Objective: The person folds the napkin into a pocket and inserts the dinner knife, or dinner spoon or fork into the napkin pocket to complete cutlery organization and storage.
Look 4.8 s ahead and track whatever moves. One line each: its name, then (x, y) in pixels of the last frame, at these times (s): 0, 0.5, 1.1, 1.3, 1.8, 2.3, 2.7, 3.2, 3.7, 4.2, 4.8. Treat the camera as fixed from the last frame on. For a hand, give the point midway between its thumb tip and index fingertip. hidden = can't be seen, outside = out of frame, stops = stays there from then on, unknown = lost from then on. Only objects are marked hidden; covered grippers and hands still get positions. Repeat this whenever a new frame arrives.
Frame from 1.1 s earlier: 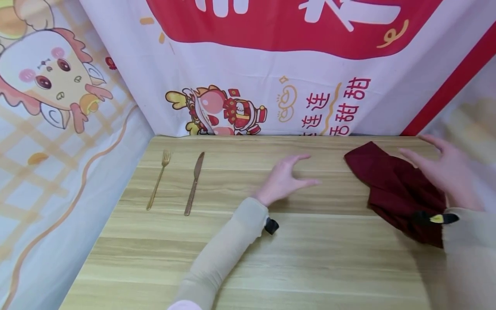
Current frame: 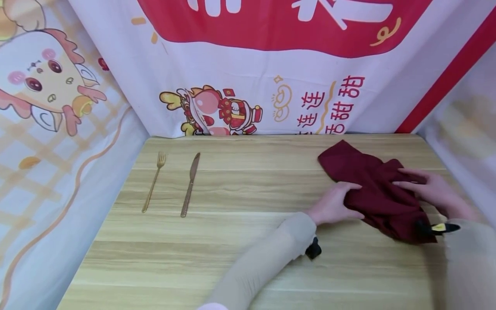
burgundy cloth napkin: (378, 191) (352, 193) (323, 204) (311, 207) (308, 210) (315, 218) (323, 215) (338, 194) (316, 170) (300, 185) (301, 191)
left hand: (358, 200) (328, 188) (292, 172) (275, 194) (263, 170) (256, 192) (252, 204) (238, 177) (225, 135) (232, 165) (239, 212)
right hand: (391, 177) (370, 173) (336, 187) (335, 184) (331, 187) (350, 190) (382, 170) (442, 133) (423, 115) (358, 160) (350, 186)

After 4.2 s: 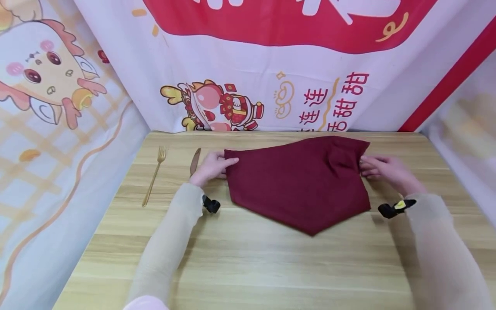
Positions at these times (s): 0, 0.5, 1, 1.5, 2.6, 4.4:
burgundy cloth napkin: (299, 181) (300, 185) (298, 176) (298, 180) (300, 184) (300, 200)
left hand: (232, 160) (238, 206) (238, 168) (218, 159) (210, 164) (225, 159)
right hand: (358, 158) (349, 184) (361, 165) (393, 159) unknown

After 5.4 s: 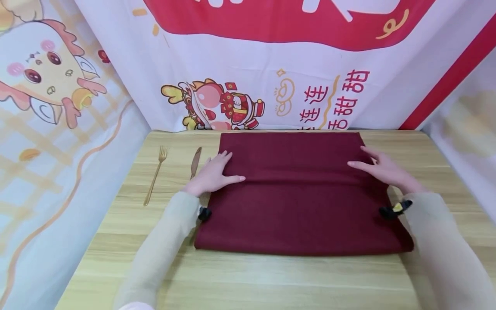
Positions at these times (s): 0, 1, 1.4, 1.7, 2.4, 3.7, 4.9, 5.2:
burgundy cloth napkin: (298, 195) (298, 197) (297, 195) (296, 195) (297, 211) (299, 222) stops
left hand: (234, 165) (199, 237) (211, 208) (220, 196) (212, 211) (245, 187) (246, 180) (245, 182)

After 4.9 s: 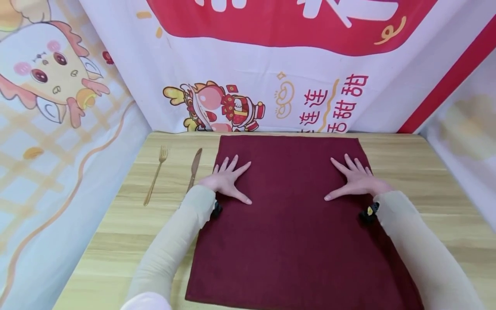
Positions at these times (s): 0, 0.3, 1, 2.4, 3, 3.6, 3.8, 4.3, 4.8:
burgundy cloth napkin: (296, 221) (296, 223) (296, 221) (298, 222) (297, 220) (299, 214) (300, 205) (293, 169) (293, 187)
left hand: (246, 181) (245, 183) (242, 171) (239, 152) (239, 146) (215, 132) (214, 124) (206, 102) (206, 133)
right hand: (325, 175) (326, 178) (334, 164) (351, 149) (355, 147) (362, 140) (364, 132) (377, 110) (375, 139)

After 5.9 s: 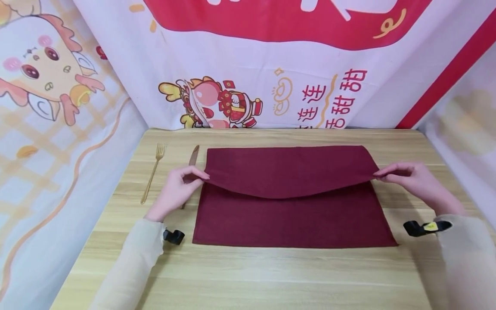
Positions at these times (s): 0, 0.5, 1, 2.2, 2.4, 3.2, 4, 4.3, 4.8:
left hand: (203, 178) (198, 198) (191, 218) (200, 211) (202, 184) (209, 165) (204, 163) (206, 160) (226, 152)
right hand: (374, 176) (384, 192) (388, 214) (378, 212) (375, 190) (358, 163) (362, 165) (359, 163) (365, 163)

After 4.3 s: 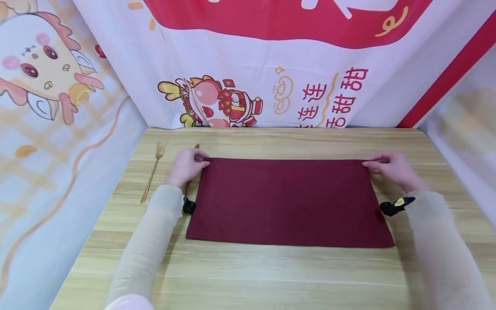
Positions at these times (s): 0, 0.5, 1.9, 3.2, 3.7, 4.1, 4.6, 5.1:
burgundy cloth napkin: (288, 202) (289, 204) (289, 204) (288, 204) (289, 204) (291, 206) (292, 207) (321, 205)
left hand: (206, 159) (226, 152) (328, 149) (359, 172) (358, 165) (351, 161) (348, 158) (359, 157)
right hand: (360, 162) (366, 163) (382, 209) (379, 229) (380, 226) (376, 211) (376, 210) (410, 202)

